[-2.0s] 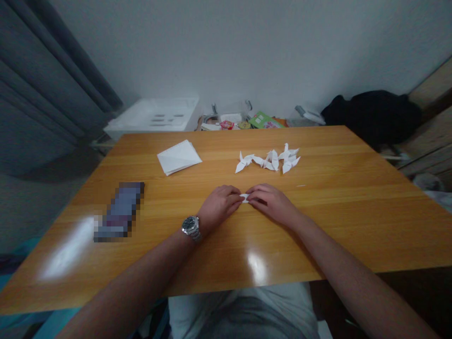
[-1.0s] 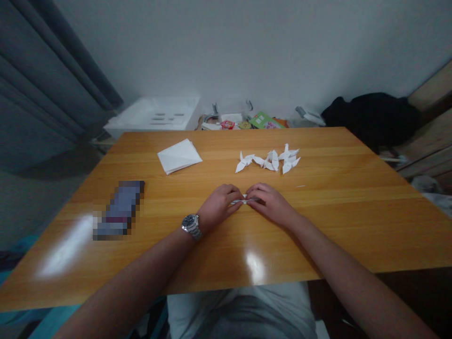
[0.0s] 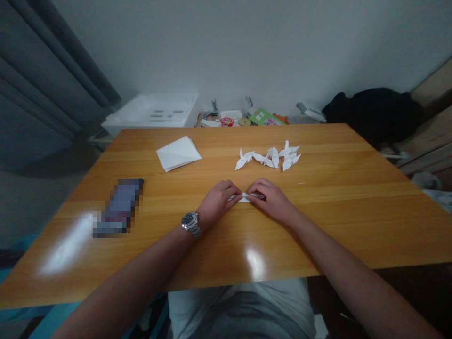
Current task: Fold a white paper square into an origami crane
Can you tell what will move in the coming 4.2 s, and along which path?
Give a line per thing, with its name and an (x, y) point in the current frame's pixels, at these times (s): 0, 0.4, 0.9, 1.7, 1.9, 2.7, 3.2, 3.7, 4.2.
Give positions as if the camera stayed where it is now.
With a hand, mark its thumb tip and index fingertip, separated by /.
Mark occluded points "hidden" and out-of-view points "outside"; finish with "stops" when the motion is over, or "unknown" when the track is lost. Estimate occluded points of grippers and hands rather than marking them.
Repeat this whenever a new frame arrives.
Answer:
left hand: (242, 197)/(242, 197) (244, 198)/(242, 198) (239, 194)/(241, 192) (237, 194)/(239, 191) (235, 191)/(239, 186) (238, 192)/(238, 194) (234, 191)/(235, 191) (233, 194)/(238, 196) (239, 198)/(238, 197)
right hand: (248, 197)/(248, 197) (247, 197)/(246, 197) (251, 192)/(251, 193) (252, 193)/(251, 193) (252, 192)/(251, 192) (251, 194)/(250, 195) (256, 191)/(254, 192) (256, 191)/(255, 193) (247, 200)/(246, 194)

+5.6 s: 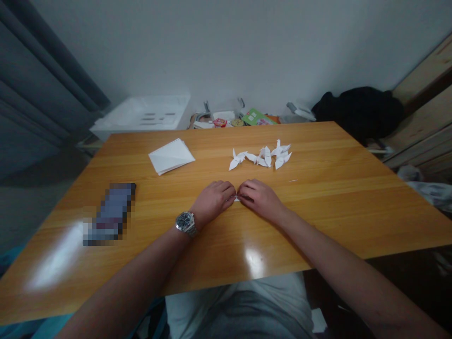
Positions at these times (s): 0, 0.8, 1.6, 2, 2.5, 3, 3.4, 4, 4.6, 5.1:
partly folded white paper crane: (236, 198) (234, 192) (234, 191) (234, 191) (232, 192) (235, 190) (236, 190) (240, 187) (237, 186) (231, 187)
left hand: (236, 198)/(233, 197) (236, 209)/(239, 193) (230, 213)/(233, 195) (223, 218)/(228, 199) (219, 211)/(222, 201) (235, 209)/(238, 195) (236, 208)/(237, 193) (238, 200)/(236, 197) (234, 202)/(237, 189) (232, 205)/(233, 186)
right hand: (239, 197)/(239, 198) (243, 202)/(237, 189) (242, 205)/(236, 186) (241, 205)/(236, 186) (241, 206)/(236, 187) (241, 204)/(235, 186) (242, 205)/(236, 185) (248, 196)/(245, 179) (249, 196)/(243, 182) (243, 211)/(235, 197)

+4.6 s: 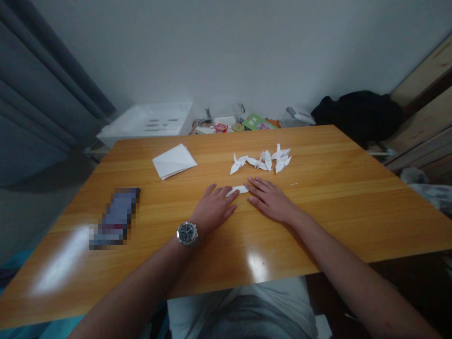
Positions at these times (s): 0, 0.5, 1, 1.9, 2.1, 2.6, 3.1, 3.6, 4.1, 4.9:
partly folded white paper crane: (238, 190) (232, 191) (237, 196) (241, 199) (241, 199) (240, 201) (241, 201) (241, 200) (237, 200) (238, 193)
left hand: (236, 205)/(238, 193) (234, 209)/(234, 190) (237, 213)/(238, 195) (238, 207)/(242, 197) (238, 204)/(241, 197) (239, 200)/(237, 201) (238, 200)/(239, 199) (238, 196)/(237, 198) (236, 193)/(236, 192) (242, 213)/(242, 197)
right hand: (250, 199)/(245, 185) (244, 215)/(236, 201) (247, 204)/(238, 198) (245, 200)/(239, 197) (246, 200)/(239, 196) (244, 200)/(240, 200) (243, 198)/(242, 199) (243, 196)/(243, 192) (243, 197)/(239, 195) (244, 200)/(240, 194)

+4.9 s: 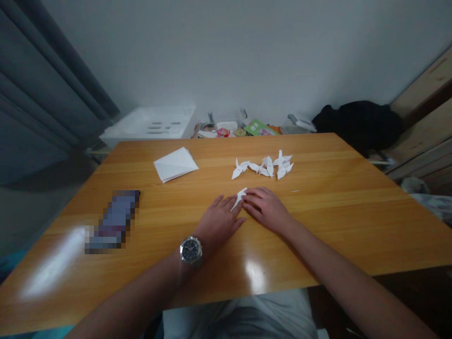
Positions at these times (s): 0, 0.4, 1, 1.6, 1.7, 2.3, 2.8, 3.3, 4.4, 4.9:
partly folded white paper crane: (239, 198) (239, 199) (238, 198) (237, 200) (237, 199) (238, 198) (235, 201) (240, 198) (242, 205) (239, 209)
left hand: (243, 219)/(243, 202) (244, 219)/(243, 201) (244, 217)/(243, 202) (245, 220)/(244, 202) (246, 221)/(244, 201) (243, 211)/(242, 204) (240, 213)/(242, 204) (240, 209)/(239, 207) (238, 205)/(237, 204) (237, 209)/(240, 207)
right hand: (245, 205)/(241, 199) (245, 208)/(239, 194) (243, 214)/(237, 195) (243, 213)/(237, 195) (244, 213)/(237, 195) (245, 210)/(239, 194) (242, 214)/(236, 195) (247, 208)/(243, 191) (251, 199)/(247, 201) (250, 201)/(246, 198)

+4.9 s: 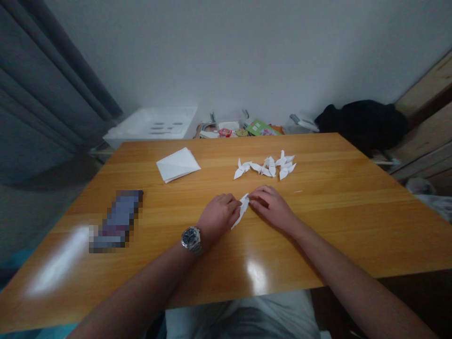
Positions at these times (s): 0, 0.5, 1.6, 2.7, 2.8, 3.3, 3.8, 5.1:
partly folded white paper crane: (242, 209) (241, 207) (241, 206) (240, 198) (240, 198) (240, 199) (241, 198) (237, 199)
right hand: (252, 201)/(248, 198) (249, 210)/(240, 208) (247, 210)/(241, 207) (245, 204)/(243, 205) (245, 205)/(244, 206) (245, 205)/(245, 206) (245, 204)/(246, 206) (244, 210)/(235, 196)

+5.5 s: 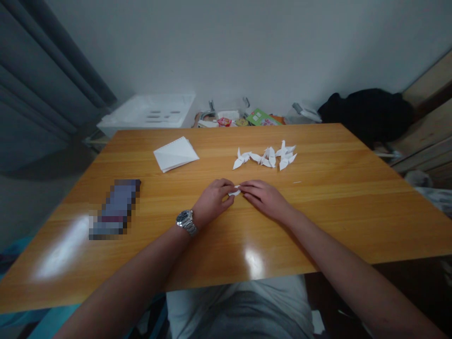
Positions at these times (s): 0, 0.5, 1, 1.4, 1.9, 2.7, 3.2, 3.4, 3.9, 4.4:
left hand: (233, 195)/(239, 191) (236, 196)/(240, 192) (241, 206)/(242, 194) (241, 207)/(242, 193) (238, 207)/(242, 194) (237, 204)/(240, 195) (236, 200)/(238, 196) (236, 198)/(238, 194) (235, 196)/(236, 194) (236, 194)/(236, 196)
right hand: (246, 195)/(236, 190) (247, 192)/(243, 192) (249, 192)/(245, 191) (244, 208)/(238, 187) (247, 204)/(243, 183) (247, 202)/(242, 185) (249, 198)/(243, 194) (248, 198)/(243, 196) (246, 197)/(244, 197) (244, 197)/(241, 192)

